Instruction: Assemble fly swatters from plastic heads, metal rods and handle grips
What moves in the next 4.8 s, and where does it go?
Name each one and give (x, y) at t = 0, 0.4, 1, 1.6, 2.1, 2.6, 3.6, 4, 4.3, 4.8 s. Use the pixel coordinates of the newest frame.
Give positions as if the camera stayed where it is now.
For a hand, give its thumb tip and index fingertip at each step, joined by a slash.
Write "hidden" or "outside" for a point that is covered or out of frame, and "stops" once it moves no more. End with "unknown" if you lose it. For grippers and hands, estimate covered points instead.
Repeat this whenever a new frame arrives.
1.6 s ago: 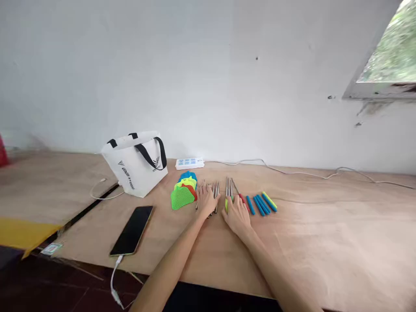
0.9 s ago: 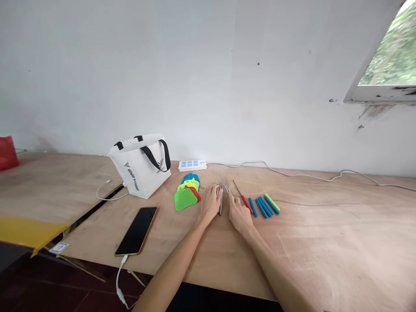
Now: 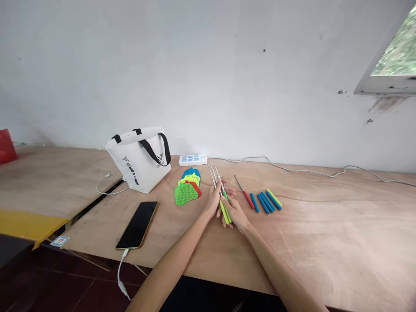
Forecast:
green handle grip: (225, 196) (223, 198) (221, 206) (249, 241) (245, 186) (283, 191) hidden hidden (303, 204) (303, 204)
red handle grip: (249, 199) (249, 199) (249, 199) (249, 199) (249, 199) (249, 199) (240, 194) (242, 197) (245, 194) (244, 214)
metal rod: (239, 184) (239, 184) (239, 184) (239, 184) (239, 184) (239, 184) (233, 174) (227, 176) (230, 177) (209, 175)
small bunch of metal rods: (214, 177) (209, 175) (205, 185) (198, 177) (235, 194) (236, 201) (234, 205) stops
bunch of yellow handle grips: (226, 212) (222, 210) (221, 216) (245, 251) (264, 214) (274, 194) (278, 200) stops
left hand: (220, 178)/(225, 183) (217, 176)/(221, 180) (209, 173)/(212, 185) (201, 165)/(203, 176) (239, 184)/(237, 181) (234, 187)/(237, 180) (237, 178)/(239, 186) (237, 179)/(238, 183) (243, 182)/(242, 185) (211, 171)/(214, 177)
right hand: (220, 197)/(216, 198) (218, 198)/(215, 202) (217, 203)/(216, 210) (238, 234)/(239, 246) (247, 191)/(245, 190) (274, 187)/(275, 184) (280, 191)/(278, 188) (283, 189)/(279, 189) (248, 200)/(249, 206) (241, 211)/(246, 219)

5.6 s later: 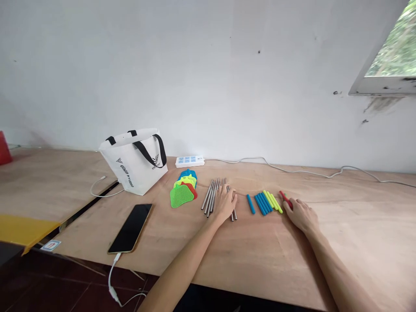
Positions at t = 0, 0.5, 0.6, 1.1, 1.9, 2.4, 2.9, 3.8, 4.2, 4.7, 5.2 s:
green handle grip: (280, 204) (272, 204) (275, 204) (272, 205) (267, 203) stops
red handle grip: (286, 199) (273, 196) (276, 196) (274, 199) (270, 199) stops
bunch of metal rods: (211, 197) (214, 193) (215, 193) (221, 197) (226, 197) (228, 198) (227, 196) stops
bunch of yellow handle grips: (275, 202) (268, 201) (270, 201) (267, 202) (255, 196) (258, 198) stops
bunch of blue handle grips: (263, 204) (255, 202) (255, 202) (254, 202) (246, 201) (244, 202) (244, 199) stops
left hand: (235, 195)/(235, 192) (221, 194)/(219, 189) (221, 194)/(218, 188) (229, 198)/(226, 190) (237, 218)/(240, 199) (229, 224)/(231, 194) (231, 217)/(232, 198) (228, 214)/(226, 197) stops
right hand: (283, 202)/(284, 206) (274, 201)/(276, 209) (278, 200)/(277, 207) (274, 201)/(275, 208) (252, 199)/(252, 190) (241, 223)/(237, 201) (235, 214)/(232, 199) (230, 213)/(227, 199) (231, 213)/(227, 200) (232, 213)/(227, 202) (235, 214)/(233, 201)

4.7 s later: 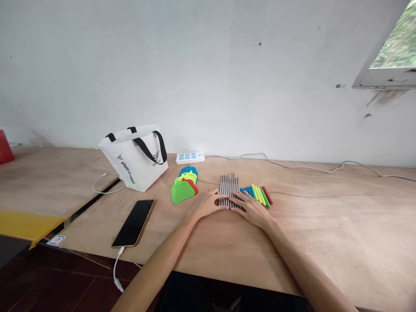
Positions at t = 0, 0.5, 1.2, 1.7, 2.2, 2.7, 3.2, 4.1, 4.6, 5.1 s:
green fly swatter head: (182, 192) (182, 192) (182, 192) (182, 192) (182, 192) (182, 192) (180, 188) (185, 192) (183, 216) (180, 220)
red fly swatter head: (192, 185) (192, 185) (192, 185) (192, 185) (192, 185) (192, 185) (192, 185) (193, 191) (190, 210) (189, 215)
left hand: (230, 208)/(229, 197) (230, 209)/(228, 196) (232, 211)/(233, 195) (234, 211)/(233, 197) (227, 198)/(227, 192) (222, 204)/(216, 193) (189, 201)/(191, 194) (196, 199)/(197, 195) (196, 220)/(196, 217) (194, 225)/(194, 225)
right hand: (233, 209)/(228, 198) (235, 209)/(233, 197) (234, 210)/(231, 198) (235, 209)/(231, 198) (247, 198)/(243, 192) (261, 203)/(261, 192) (262, 211)/(266, 197) (263, 210)/(267, 197) (265, 214)/(269, 201) (263, 204)/(263, 193)

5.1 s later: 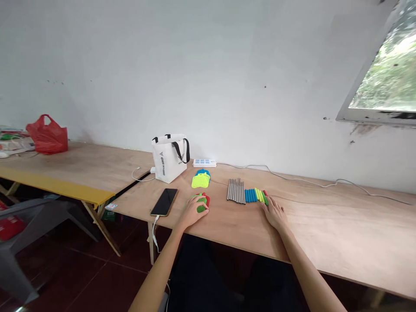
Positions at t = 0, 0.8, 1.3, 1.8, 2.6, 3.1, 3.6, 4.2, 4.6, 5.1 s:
green handle grip: (265, 198) (270, 201) (284, 221) (282, 225) (282, 223) (282, 223) (282, 222) (279, 221) (268, 218) (268, 218)
red handle grip: (266, 194) (271, 199) (285, 218) (285, 220) (284, 219) (284, 219) (284, 219) (279, 218) (271, 217) (270, 213)
metal rod: hidden hidden hidden hidden (222, 205) (223, 209) (226, 210) (236, 230) (233, 220) (238, 221)
metal rod: hidden hidden hidden hidden (228, 202) (227, 201) (237, 226) (235, 223) (227, 215) (231, 215)
left hand: (208, 210)/(207, 211) (205, 210)/(206, 198) (205, 210)/(207, 198) (234, 209)/(235, 197) (234, 232)/(231, 216) (222, 209)/(223, 200) (232, 222)/(237, 220) (231, 225)/(238, 222) (223, 216)/(224, 216) (223, 217)/(228, 216)
right hand: (263, 203)/(264, 196) (275, 207)/(270, 200) (293, 228)/(288, 226) (292, 227)/(287, 225) (292, 227)/(286, 226) (292, 227)/(287, 223) (290, 227)/(285, 225) (285, 229)/(279, 225) (277, 224)/(271, 216) (278, 225)/(273, 222)

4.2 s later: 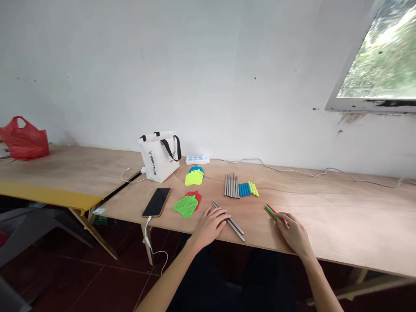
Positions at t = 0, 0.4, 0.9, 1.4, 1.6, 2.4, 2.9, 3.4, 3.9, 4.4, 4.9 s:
green handle grip: (272, 213) (262, 211) (262, 211) (259, 214) (257, 215) stops
red handle grip: (272, 211) (265, 210) (263, 207) (261, 207) (260, 207) (256, 209) stops
metal rod: (231, 225) (227, 216) (232, 217) (232, 218) (232, 217) (231, 213) (231, 215) stops
metal rod: (229, 219) (221, 211) (225, 211) (228, 213) (227, 211) (227, 211) (229, 214) stops
left hand: (225, 221)/(232, 218) (217, 213)/(218, 213) (217, 214)/(222, 212) (220, 214)/(221, 215) stops
right hand: (278, 220)/(273, 217) (270, 216)/(264, 209) (271, 217)/(267, 215) (267, 218)/(264, 217) (266, 218)/(262, 217) (265, 221)/(260, 218) (268, 223)/(261, 217) (268, 223)/(260, 217) (269, 222)/(261, 217) (264, 219)/(258, 215) (264, 218)/(261, 216)

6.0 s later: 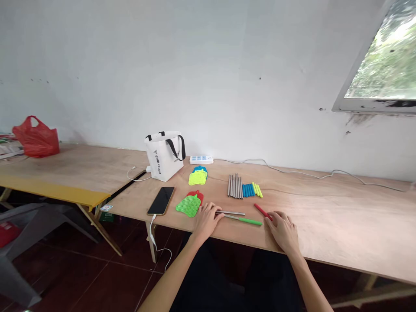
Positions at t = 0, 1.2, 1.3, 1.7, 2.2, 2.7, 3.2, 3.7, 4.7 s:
green fly swatter head: (188, 205) (188, 205) (188, 205) (188, 205) (188, 205) (188, 205) (188, 205) (189, 204) (208, 201)
green handle grip: (250, 222) (247, 209) (246, 209) (245, 210) (245, 209) (245, 210) (245, 212) (246, 217) (261, 215)
red handle grip: (262, 211) (258, 213) (258, 214) (256, 214) (248, 218) (239, 203) (243, 208) (244, 213) (244, 213)
metal rod: (231, 218) (232, 212) (232, 212) (231, 212) (230, 213) (228, 212) (227, 211) (226, 213) (238, 203)
metal rod: (231, 213) (230, 214) (230, 214) (233, 215) (231, 218) (224, 206) (226, 207) stops
left hand: (224, 213)/(221, 212) (225, 215)/(224, 215) (225, 215)/(224, 215) (227, 216)/(226, 217) (228, 218)/(228, 219) (212, 214)/(223, 214) (220, 214)/(225, 210) (197, 205)/(193, 196) (206, 194)/(205, 200)
right hand: (268, 217)/(267, 214) (267, 216)/(262, 214) (266, 216)/(261, 215) (265, 215)/(260, 212) (258, 220)/(253, 216) (258, 219)/(255, 209) (257, 221)/(253, 216) (257, 221)/(253, 218) (261, 214)/(257, 215)

